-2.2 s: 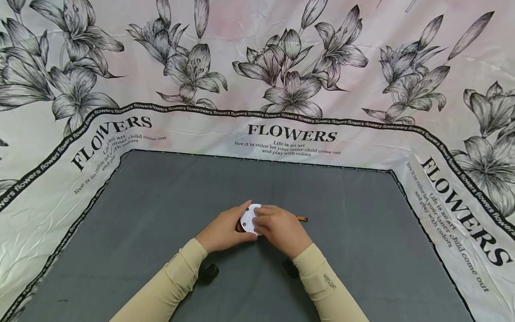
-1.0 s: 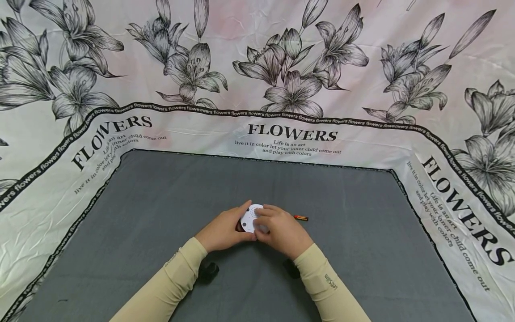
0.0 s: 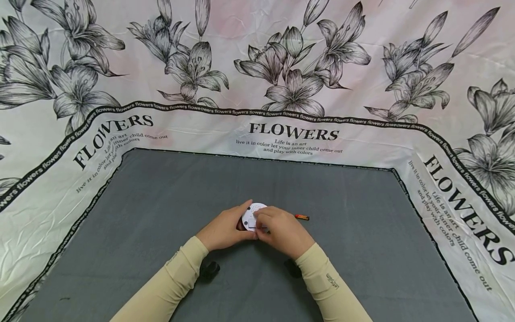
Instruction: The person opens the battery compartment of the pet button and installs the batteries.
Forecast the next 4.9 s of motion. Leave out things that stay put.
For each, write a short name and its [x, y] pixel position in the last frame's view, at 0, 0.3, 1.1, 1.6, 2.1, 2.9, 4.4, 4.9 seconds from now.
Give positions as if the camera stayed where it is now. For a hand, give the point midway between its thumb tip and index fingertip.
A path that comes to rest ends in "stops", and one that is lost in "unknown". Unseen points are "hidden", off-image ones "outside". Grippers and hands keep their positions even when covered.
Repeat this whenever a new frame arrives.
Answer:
red and orange battery: [302, 216] [302, 216] [302, 216] [302, 216] [302, 216] [282, 214] [257, 220] [255, 221]
white battery cover: [253, 223] [253, 223] [318, 225] [327, 229] stops
right hand: [263, 229] [263, 228] [322, 229] [327, 229] [306, 217] [286, 216] [269, 221] [268, 220]

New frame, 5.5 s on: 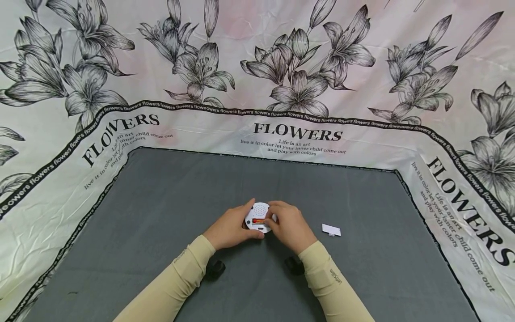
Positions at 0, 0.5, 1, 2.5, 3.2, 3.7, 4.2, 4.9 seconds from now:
red and orange battery: [305, 232] [305, 232] [303, 232] [257, 221] [259, 221] stops
right hand: [270, 220] [306, 227] [310, 233] [259, 224] [259, 222] [257, 221] [261, 223] [266, 222]

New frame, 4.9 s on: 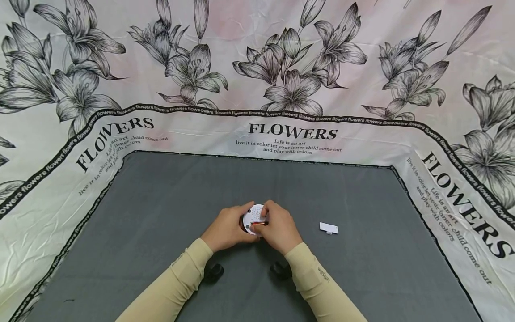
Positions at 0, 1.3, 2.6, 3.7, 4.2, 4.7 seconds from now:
white battery cover: [328, 228] [328, 228] [302, 222] [255, 223] stops
right hand: [262, 223] [314, 225] [308, 227] [265, 228] stops

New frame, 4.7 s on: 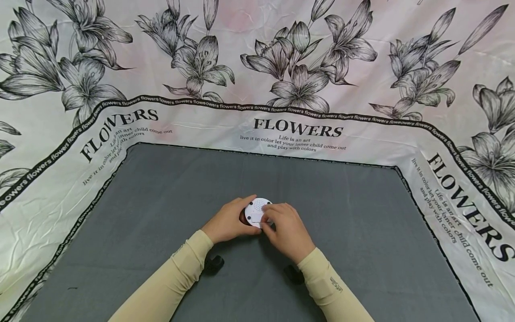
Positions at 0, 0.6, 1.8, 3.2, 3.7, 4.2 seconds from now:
right hand: [266, 223] [266, 219] [267, 218] [273, 205] stops

